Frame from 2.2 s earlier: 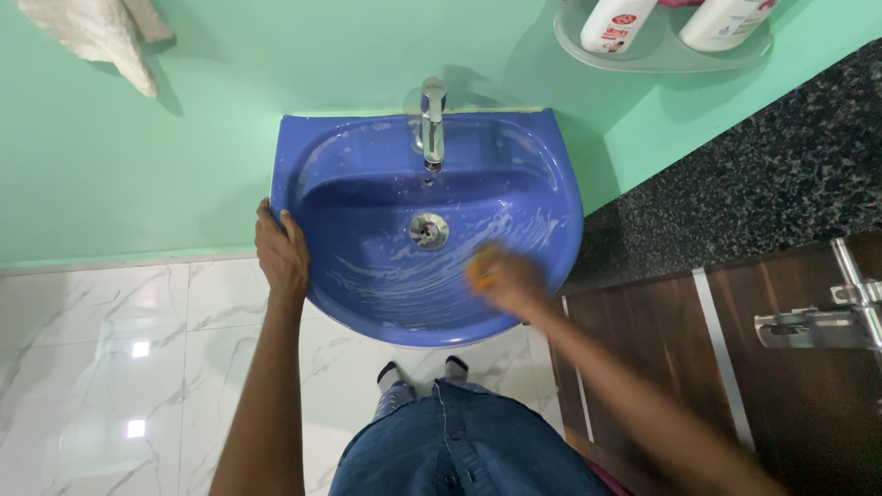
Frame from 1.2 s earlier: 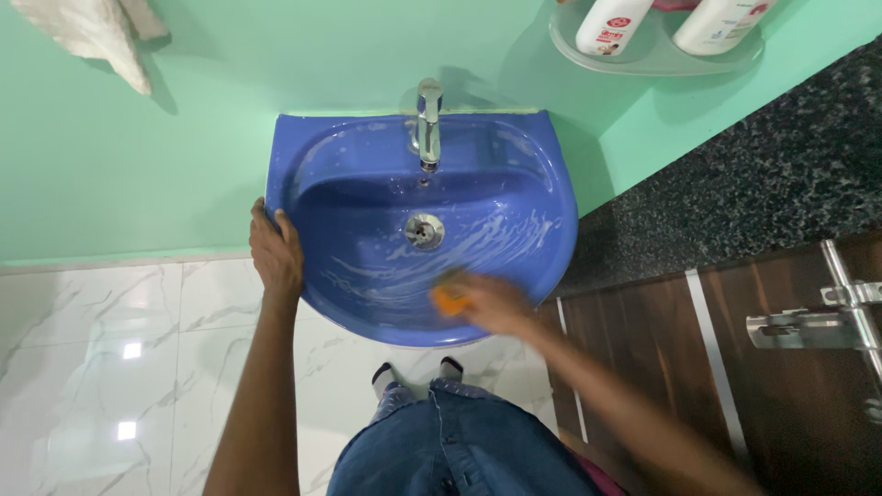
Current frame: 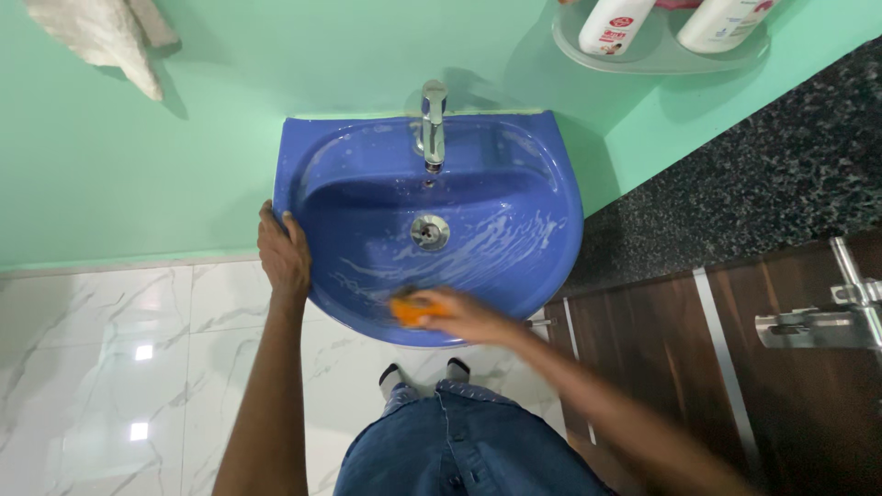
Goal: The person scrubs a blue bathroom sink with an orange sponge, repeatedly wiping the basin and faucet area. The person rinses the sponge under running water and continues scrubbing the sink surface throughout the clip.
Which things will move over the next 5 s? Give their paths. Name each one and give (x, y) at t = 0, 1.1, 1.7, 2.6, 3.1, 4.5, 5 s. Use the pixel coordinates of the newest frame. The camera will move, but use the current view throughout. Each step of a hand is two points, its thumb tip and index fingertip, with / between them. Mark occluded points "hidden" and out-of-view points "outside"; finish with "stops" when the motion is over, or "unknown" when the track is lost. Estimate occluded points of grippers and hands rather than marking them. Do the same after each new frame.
orange scrubbing sponge: (412, 307) (417, 302) (459, 288) (401, 309) (389, 309) (454, 298) (390, 305)
right hand: (421, 323)/(413, 298) (417, 322)/(415, 293) (465, 313)/(448, 293) (415, 323)/(406, 300) (406, 327)/(398, 299) (453, 305)/(448, 293) (399, 322)/(395, 295)

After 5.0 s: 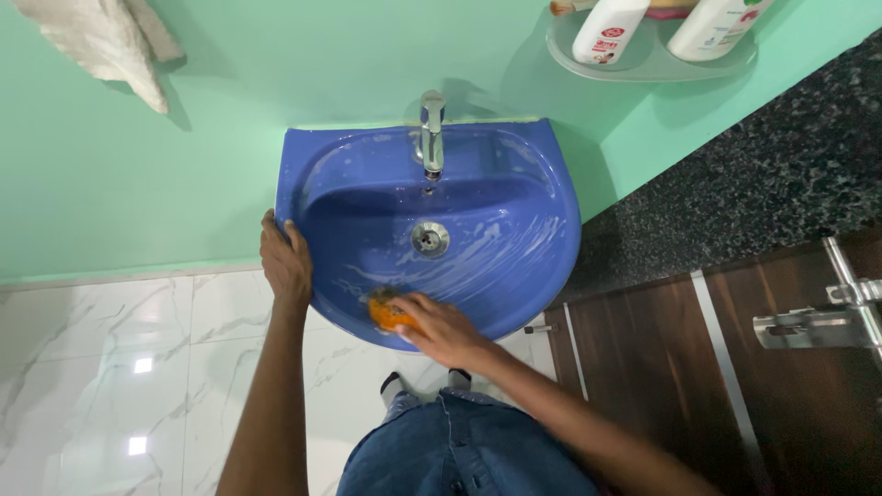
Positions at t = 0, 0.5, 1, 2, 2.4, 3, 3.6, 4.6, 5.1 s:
orange scrubbing sponge: (389, 311) (426, 305) (498, 269) (494, 267) (390, 319) (392, 318) (412, 316) (459, 297) (520, 241)
right hand: (398, 328)/(394, 301) (429, 319)/(430, 300) (490, 284)/(494, 273) (494, 289)/(495, 275) (412, 334)/(395, 307) (410, 333)/(400, 307) (430, 327)/(418, 307) (463, 311)/(457, 300) (520, 257)/(514, 237)

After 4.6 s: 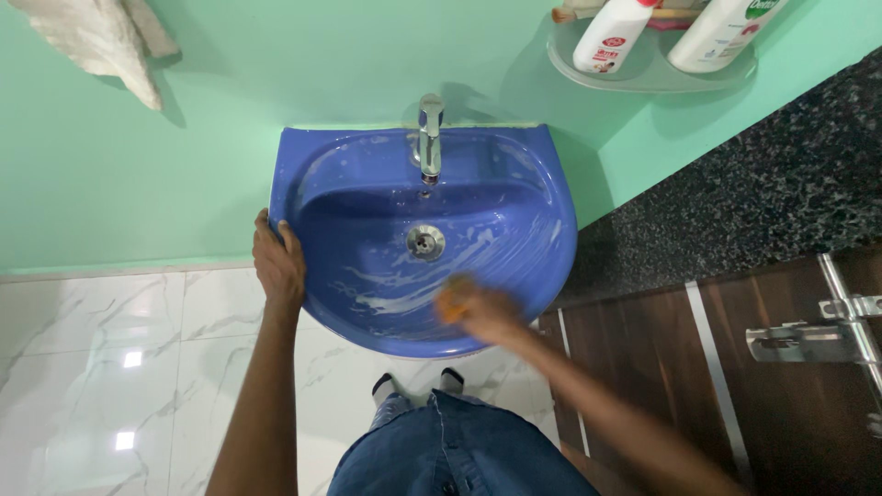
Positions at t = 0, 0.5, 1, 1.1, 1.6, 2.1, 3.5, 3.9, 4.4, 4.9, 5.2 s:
orange scrubbing sponge: (455, 300) (517, 246) (510, 249) (515, 249) (500, 266) (440, 313) (503, 258) (389, 319) (408, 309) (482, 273) (433, 312)
right hand: (459, 315)/(453, 303) (517, 262)/(511, 242) (511, 274)/(503, 246) (514, 277)/(507, 247) (506, 284)/(496, 261) (450, 321)/(435, 299) (511, 288)/(495, 261) (408, 334)/(396, 306) (418, 327)/(412, 297) (486, 294)/(481, 272) (444, 326)/(429, 302)

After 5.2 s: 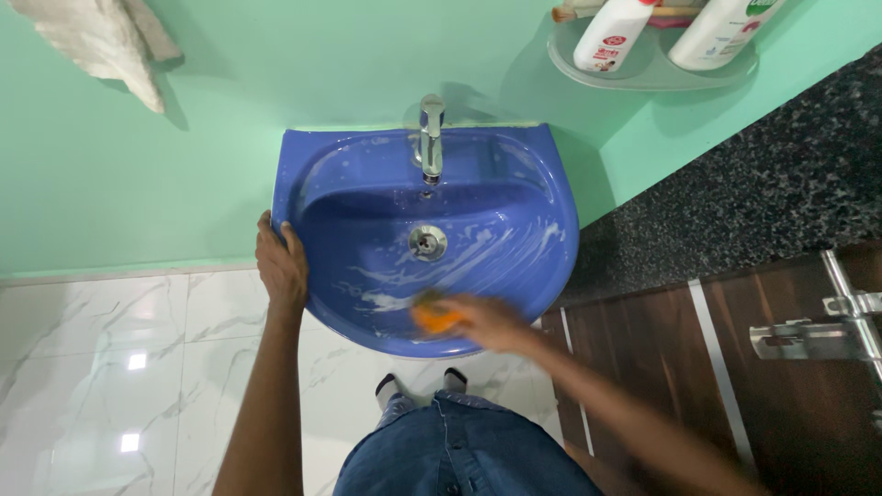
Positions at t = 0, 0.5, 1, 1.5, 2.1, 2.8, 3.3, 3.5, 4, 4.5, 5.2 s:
orange scrubbing sponge: (436, 314) (391, 321) (420, 316) (491, 280) (490, 279) (500, 271) (505, 268) (461, 300) (513, 258) (502, 267) (511, 258)
right hand: (446, 328)/(432, 304) (412, 338)/(403, 309) (437, 333)/(425, 312) (503, 297)/(488, 268) (496, 299)/(486, 273) (508, 291)/(498, 266) (511, 293)/(504, 264) (465, 320)/(461, 294) (515, 284)/(510, 252) (520, 281)/(501, 269) (514, 285)/(501, 260)

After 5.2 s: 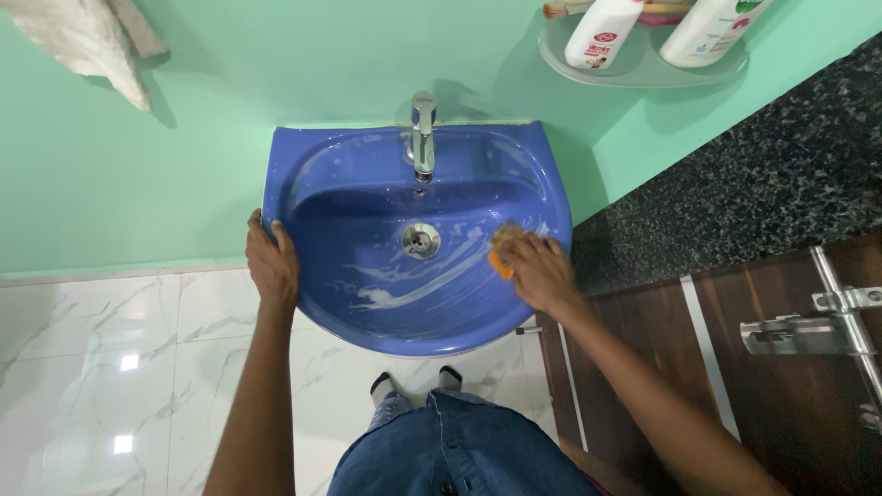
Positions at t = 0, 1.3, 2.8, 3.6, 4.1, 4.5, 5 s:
orange scrubbing sponge: (504, 252) (509, 245) (383, 315) (464, 293) (426, 310) (427, 306) (498, 264)
right hand: (508, 278)/(494, 253) (511, 266)/(495, 251) (401, 327)/(392, 301) (470, 300)/(460, 287) (438, 323)/(421, 303) (439, 324)/(434, 302) (489, 285)/(486, 265)

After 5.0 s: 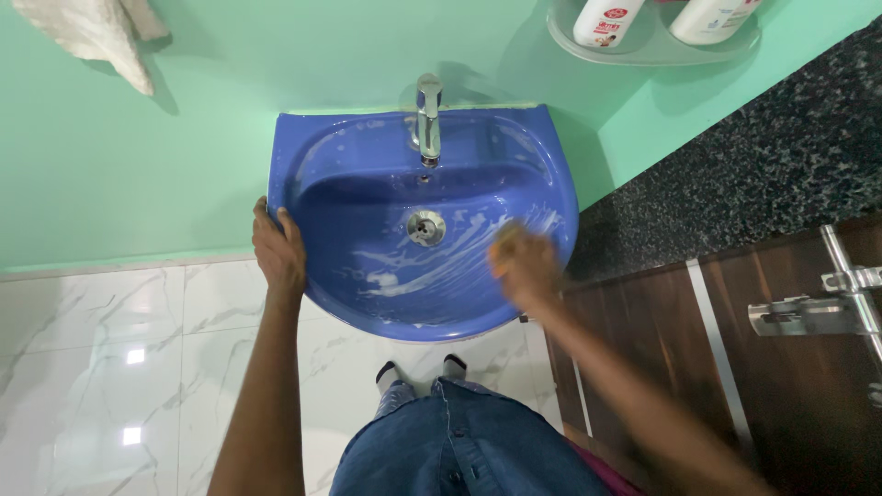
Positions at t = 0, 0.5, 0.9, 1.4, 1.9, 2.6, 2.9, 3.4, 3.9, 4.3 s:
orange scrubbing sponge: (504, 249) (525, 229) (406, 298) (398, 303) (454, 281) (410, 307) (518, 236) (492, 259) (453, 293) (413, 303)
right hand: (495, 271)/(492, 251) (522, 262)/(516, 232) (419, 313)/(412, 287) (415, 319)/(407, 295) (459, 300)/(448, 276) (434, 325)/(419, 297) (524, 259)/(513, 237) (510, 279)/(489, 260) (457, 307)/(445, 282) (436, 314)/(427, 292)

